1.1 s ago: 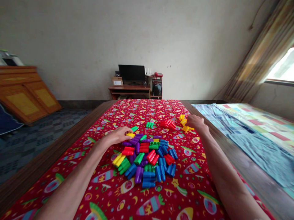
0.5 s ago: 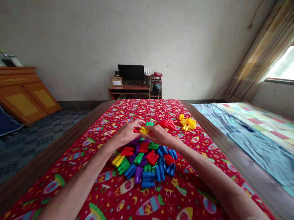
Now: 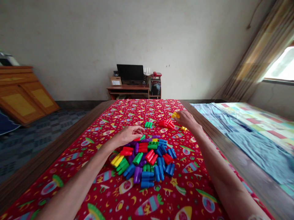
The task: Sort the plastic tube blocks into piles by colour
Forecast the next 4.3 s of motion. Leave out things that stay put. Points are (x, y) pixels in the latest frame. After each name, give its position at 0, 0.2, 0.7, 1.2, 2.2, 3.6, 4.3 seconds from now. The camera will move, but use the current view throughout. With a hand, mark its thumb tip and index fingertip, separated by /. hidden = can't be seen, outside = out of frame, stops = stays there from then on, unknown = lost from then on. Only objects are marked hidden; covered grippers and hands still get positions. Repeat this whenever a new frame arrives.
yellow tube block: (175, 116) (183, 120) hidden hidden hidden hidden hidden
red tube block: (137, 139) (136, 141) (140, 131) (143, 132) hidden hidden hidden
red tube block: (143, 147) (143, 147) (143, 147) (143, 147) (143, 147) (137, 139) (168, 114)
left hand: (144, 137)/(144, 133) (144, 138)/(145, 134) (143, 125)/(143, 122) (143, 125)/(144, 122) (180, 171)/(185, 159) (142, 143)/(141, 132) (150, 146)/(149, 145)
right hand: (175, 118)/(176, 116) (185, 122)/(185, 120) (149, 130)/(152, 134) (142, 137)/(142, 132) unknown

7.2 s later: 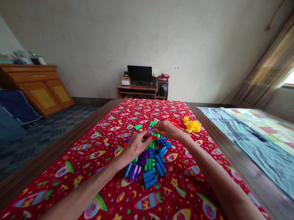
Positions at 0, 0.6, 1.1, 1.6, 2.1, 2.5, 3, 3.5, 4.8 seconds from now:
red tube block: hidden hidden hidden hidden (165, 155) (173, 161) (176, 156) (170, 122) hidden
red tube block: (144, 141) (173, 120) hidden hidden hidden hidden hidden hidden hidden
red tube block: (129, 147) (129, 147) (133, 139) (148, 128) hidden hidden hidden hidden hidden
blue tube block: hidden (161, 169) (161, 169) (161, 169) (161, 169) (161, 169) (161, 169) hidden (179, 133)
left hand: (152, 138)/(152, 138) (131, 142)/(133, 137) (136, 142)/(138, 137) (146, 125)/(147, 128) (147, 136)/(148, 135) (151, 143)/(154, 144) (163, 157)/(164, 159) (175, 189)/(178, 184) (162, 162)/(161, 161)
right hand: (154, 132)/(155, 136) (173, 118)/(172, 120) (173, 117)/(172, 121) (153, 126)/(152, 129) (156, 151)/(154, 148) (158, 148)/(157, 143) (176, 157)/(171, 155) (172, 122)/(169, 120) (179, 137)/(177, 133)

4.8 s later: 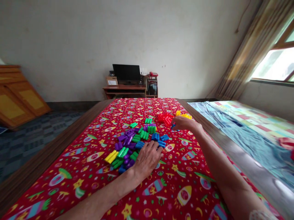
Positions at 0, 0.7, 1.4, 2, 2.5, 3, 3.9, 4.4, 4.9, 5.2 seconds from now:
blue tube block: (174, 125) (193, 130) (193, 130) (193, 130) (193, 130) hidden hidden hidden hidden hidden
blue tube block: (164, 138) (164, 138) (192, 126) hidden hidden hidden hidden hidden hidden hidden
blue tube block: (161, 144) (161, 144) (161, 144) (161, 144) (171, 136) (192, 132) stops
blue tube block: (156, 136) (156, 136) (156, 136) (156, 136) (156, 136) (156, 136) (158, 139) (194, 120) (197, 128) (200, 132)
left hand: (162, 153)/(161, 152) (165, 158)/(168, 155) (132, 127)/(135, 125) (123, 129)/(127, 130) (123, 130)/(127, 132) (122, 130)/(127, 131) (123, 131)/(127, 131) stops
right hand: (174, 129)/(172, 126) (170, 138)/(165, 134) (190, 127)/(189, 126) (175, 133)/(172, 131) (172, 138)/(169, 137) (193, 129)/(189, 130) (158, 144)/(162, 146) (195, 123)/(194, 123) (194, 126)/(197, 132) (158, 154)/(153, 145)

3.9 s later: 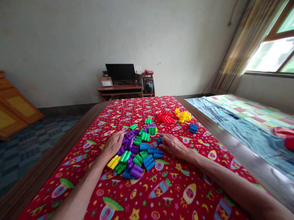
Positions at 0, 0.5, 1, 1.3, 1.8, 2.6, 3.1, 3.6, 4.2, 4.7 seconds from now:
blue tube block: (160, 140) (194, 117) (197, 125) (200, 129) (200, 129) hidden hidden hidden hidden hidden
blue tube block: (158, 154) (158, 154) (158, 154) (158, 151) (171, 132) (194, 130) hidden hidden hidden hidden
blue tube block: (144, 147) (144, 147) (144, 147) (144, 147) (144, 147) (144, 147) (151, 141) (185, 125) hidden hidden
blue tube block: (149, 162) (149, 162) (149, 162) (149, 162) (149, 162) (149, 162) (149, 162) (149, 162) (147, 163) (154, 142)
right hand: (160, 144)/(164, 146) (195, 121)/(194, 120) (194, 124)/(197, 129) (160, 154)/(155, 146) (179, 138)/(168, 132) (160, 145)/(156, 145) (153, 142)/(150, 143) (185, 123)/(184, 126) (149, 168)/(142, 156) (151, 148)/(149, 143)

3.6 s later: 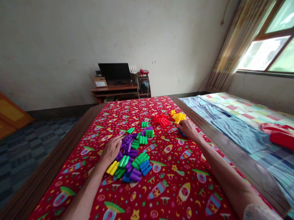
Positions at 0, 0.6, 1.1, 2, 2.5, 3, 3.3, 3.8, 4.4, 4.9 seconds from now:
blue tube block: (146, 167) (145, 167) (151, 146) (191, 133) hidden hidden hidden hidden hidden hidden
green tube block: (143, 158) (143, 158) (143, 158) (143, 158) (143, 158) (164, 138) stops
green tube block: (149, 133) (149, 133) (149, 133) (149, 133) (149, 133) (149, 133) (150, 133) (157, 133) (167, 133) (167, 133)
green tube block: (143, 140) (143, 140) (143, 140) (143, 140) (143, 140) (143, 140) (143, 140) (143, 140) (143, 142) (155, 133)
right hand: (180, 125)/(179, 127) (147, 172)/(140, 160) (148, 152)/(146, 147) (190, 126)/(187, 126) (173, 130)/(172, 131) (164, 140)/(162, 139) (151, 140)/(147, 135) (165, 129)/(165, 134) (144, 145)/(144, 145) (155, 132)/(152, 130)

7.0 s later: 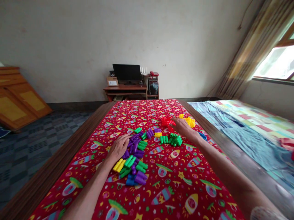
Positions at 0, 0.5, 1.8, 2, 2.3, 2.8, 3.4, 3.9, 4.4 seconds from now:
yellow tube block: (158, 134) (158, 134) (158, 134) (158, 134) (158, 134) (158, 134) (170, 120) (188, 118) hidden
right hand: (170, 127)/(170, 124) (168, 128)/(169, 118) (179, 113)/(179, 115) (180, 115)/(182, 117) (180, 110)/(181, 114) unknown

